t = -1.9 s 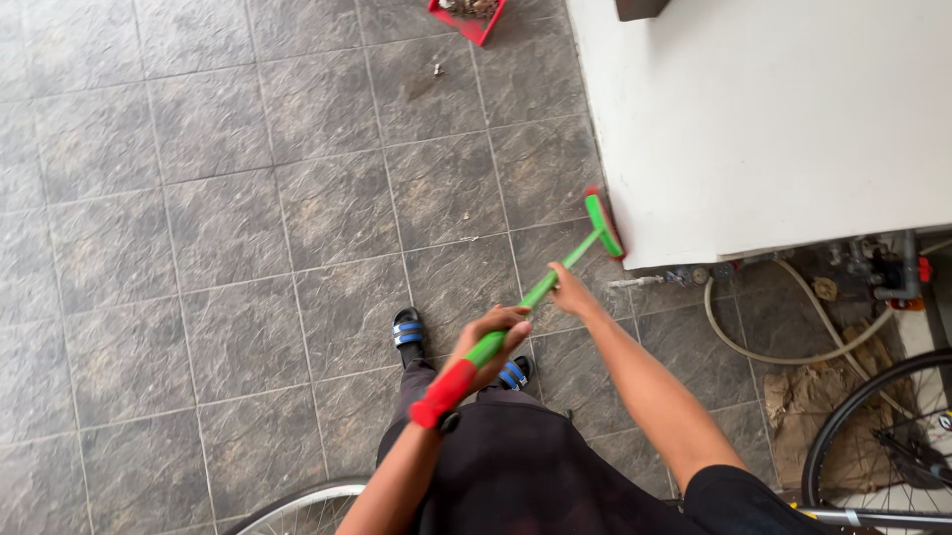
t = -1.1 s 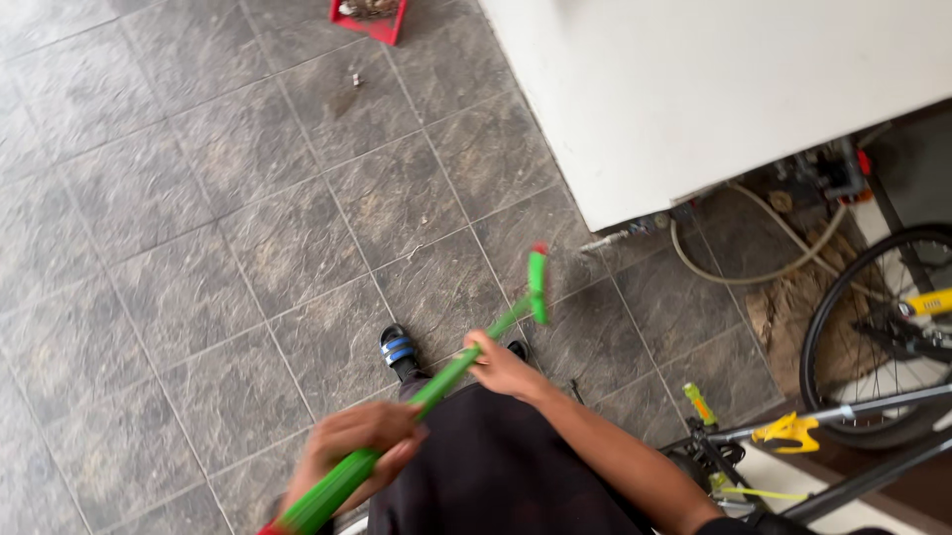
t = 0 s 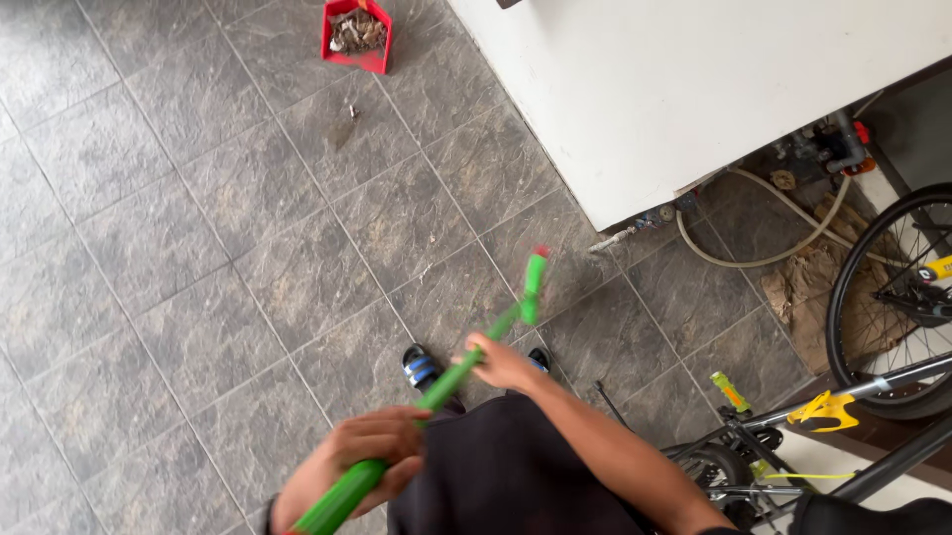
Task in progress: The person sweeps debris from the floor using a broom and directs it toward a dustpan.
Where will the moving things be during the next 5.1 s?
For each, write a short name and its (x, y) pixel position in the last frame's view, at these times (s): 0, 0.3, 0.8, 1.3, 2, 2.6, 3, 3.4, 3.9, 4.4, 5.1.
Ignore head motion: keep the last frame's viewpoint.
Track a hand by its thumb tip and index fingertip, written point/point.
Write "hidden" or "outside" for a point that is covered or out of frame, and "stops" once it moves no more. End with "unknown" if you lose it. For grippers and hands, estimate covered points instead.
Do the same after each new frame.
green and red broom: (451, 380) (524, 382) (397, 317) (477, 380) (420, 394) (408, 361) (384, 350) (397, 346) (333, 287) (436, 364) (454, 381)
left hand: (417, 465)/(407, 470) (495, 402)/(500, 398) (344, 373)/(312, 367) (442, 387)/(424, 385) (360, 424)/(345, 427) (360, 388)/(345, 386) (300, 377)/(279, 365) (343, 361)/(324, 358) (219, 332)/(219, 317) (398, 367)/(392, 366) (410, 392)/(395, 384)
right hand: (460, 366)/(473, 354) (537, 362)/(550, 366) (411, 307)/(431, 311) (487, 370)/(503, 381) (457, 392)/(467, 387) (439, 347)/(447, 363) (430, 349)/(438, 355) (424, 337)/(430, 346) (376, 278)/(389, 289) (465, 356)/(474, 357) (478, 391)/(484, 387)

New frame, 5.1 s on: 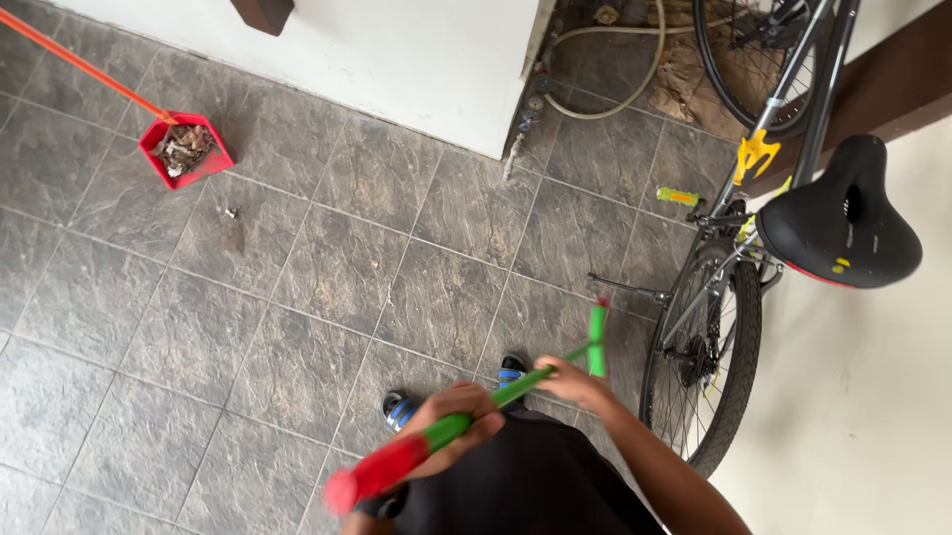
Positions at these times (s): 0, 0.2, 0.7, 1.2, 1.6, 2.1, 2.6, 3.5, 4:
green and red broom: (513, 391) (546, 389) (450, 392) (501, 428) (378, 411) (446, 426) (435, 434) (460, 442) (304, 410)
left hand: (499, 422)/(482, 427) (534, 403)/(525, 418) (463, 460)/(431, 476) (481, 470)/(470, 483) (362, 503)/(327, 516) (395, 480)/(397, 476) (401, 512)/(377, 506) (429, 493)/(414, 494) (205, 522)/(165, 520)
right hand: (532, 385)/(534, 378) (551, 376)/(557, 374) (452, 362)/(464, 361) (510, 395)/(519, 395) (388, 366)/(398, 365) (480, 391)/(490, 381) (454, 407)/(458, 394) (486, 407)/(497, 409) (336, 378)/(354, 381)

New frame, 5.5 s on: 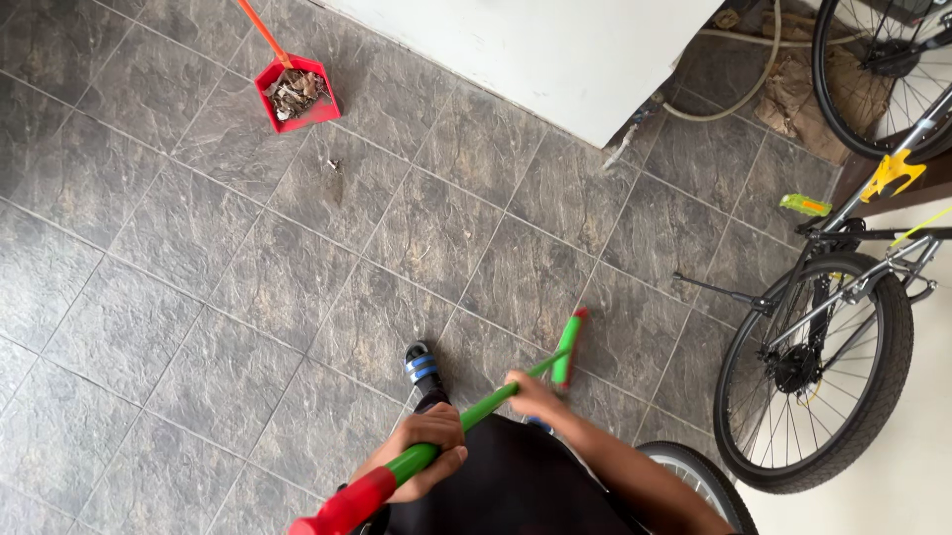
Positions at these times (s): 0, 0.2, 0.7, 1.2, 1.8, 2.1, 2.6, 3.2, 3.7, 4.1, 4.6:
green and red broom: (482, 409) (437, 397) (422, 387) (474, 391) (439, 368) (471, 344) (371, 316) (407, 323) (387, 344) (405, 354) (357, 336)
left hand: (464, 454)/(439, 461) (424, 453)/(395, 461) (394, 517)/(347, 526) (462, 419)/(442, 417) (396, 432)/(367, 438) (443, 368)/(430, 371) (333, 382)/(292, 388) (382, 360)/(359, 370) (326, 412)/(304, 416) (370, 372)/(343, 381) (303, 428)/(274, 439)
right hand: (500, 392)/(505, 390) (444, 374)/(458, 379) (427, 354)/(442, 356) (486, 370)/(497, 371) (459, 355)/(468, 359) (493, 322)/(501, 325) (383, 304)/(402, 307) (421, 299)/(431, 296) (404, 326)/(422, 329) (419, 343)/(431, 349) (369, 309)/(385, 313)

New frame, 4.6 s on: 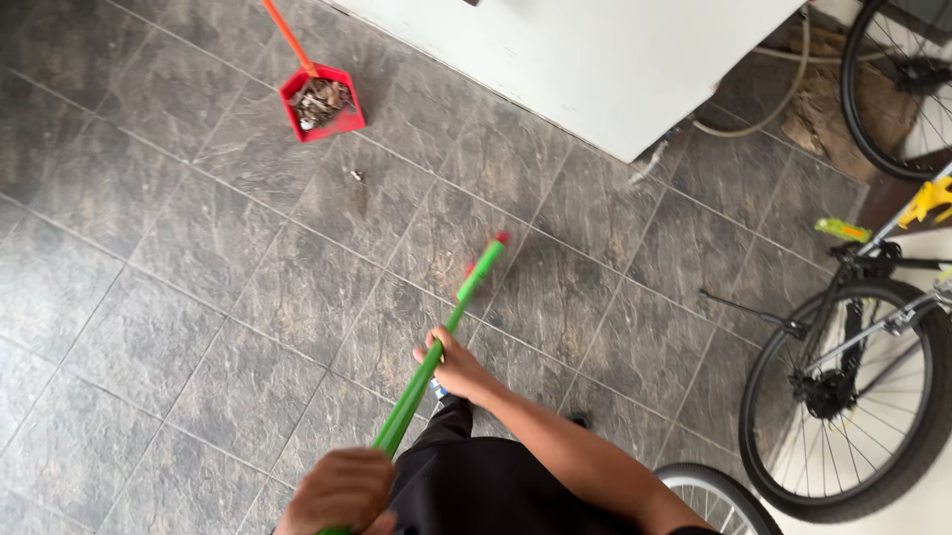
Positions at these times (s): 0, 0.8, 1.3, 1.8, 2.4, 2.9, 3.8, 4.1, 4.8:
green and red broom: (416, 389) (419, 386) (412, 421) (408, 384) (497, 404) (468, 387) (413, 365) (495, 336) (496, 265)
left hand: (391, 514)/(359, 523) (426, 473)/(387, 478) (369, 519)/(328, 524) (411, 480)/(376, 498) (495, 429)/(491, 437) (449, 460)/(428, 481) (402, 457)/(373, 458) (480, 389)/(471, 386) (535, 288)/(493, 301)
right hand: (416, 349)/(431, 351) (410, 341)/(425, 344) (417, 390)/(433, 393) (408, 338)/(421, 336) (500, 378)/(512, 384) (472, 358)/(485, 364) (423, 331)/(438, 330) (506, 308)/(522, 309) (482, 265)/(494, 268)

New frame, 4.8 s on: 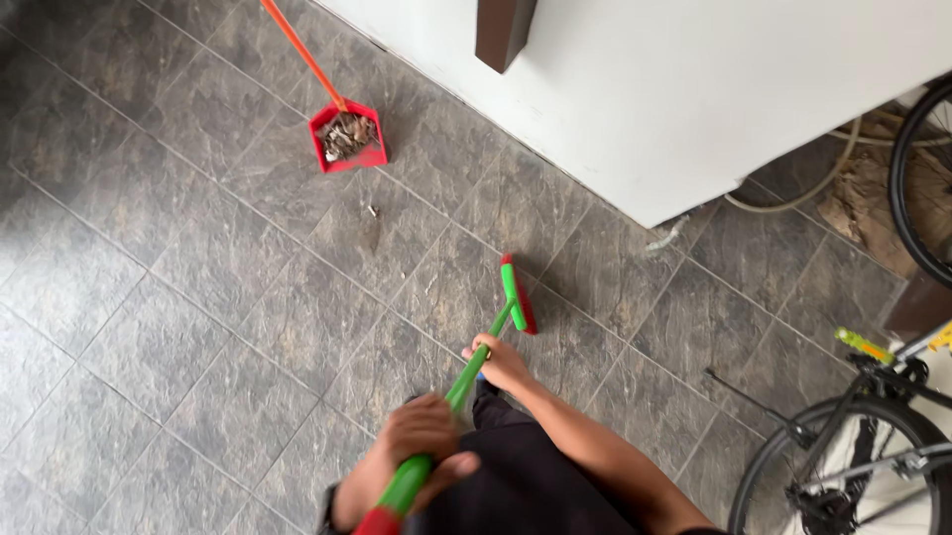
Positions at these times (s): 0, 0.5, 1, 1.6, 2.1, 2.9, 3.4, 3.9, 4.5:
green and red broom: (466, 379) (508, 337) (392, 380) (345, 371) (320, 395) (329, 389) (326, 376) (363, 408) (281, 416)
left hand: (472, 469)/(429, 469) (513, 390)/(503, 387) (403, 439)/(367, 457) (311, 413)/(297, 436) (261, 531)/outside (296, 483)/(246, 508) (285, 439)/(240, 452) (270, 435)/(259, 444) outside/(135, 523)
right hand: (464, 353)/(477, 356) (513, 308)/(522, 292) (389, 356)/(406, 354) (357, 343)/(372, 346) (332, 357)/(348, 359) (348, 339)/(361, 340) (347, 341)/(360, 344) (419, 393)/(437, 391) (331, 365)/(342, 375)

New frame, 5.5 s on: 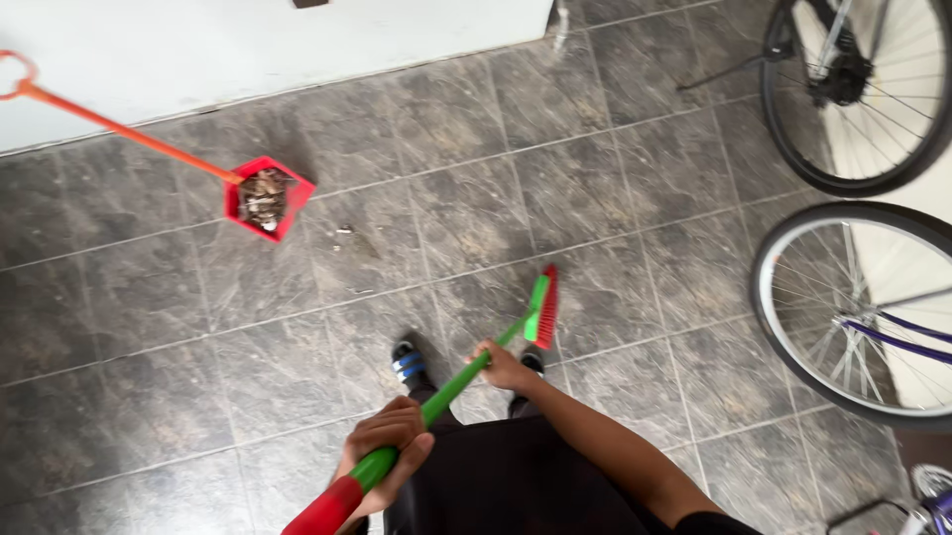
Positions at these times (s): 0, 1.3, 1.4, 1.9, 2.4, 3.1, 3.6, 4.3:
green and red broom: (451, 391) (255, 369) (248, 368) (221, 366) (269, 383) (363, 370) (496, 375) (469, 350)
left hand: (430, 432)/(404, 457) (172, 482)/(126, 500) (139, 522)/(104, 525) (96, 458)/(81, 488) (88, 506)/(60, 518) (260, 449)/(261, 434) (477, 403)/(457, 409) (423, 410)/(407, 418)
right hand: (464, 359)/(472, 354) (287, 332)/(303, 330) (276, 332)/(294, 332) (259, 327)/(274, 329) (300, 368)/(318, 361) (393, 353)/(402, 346) (501, 353)/(516, 351) (496, 334)/(503, 314)

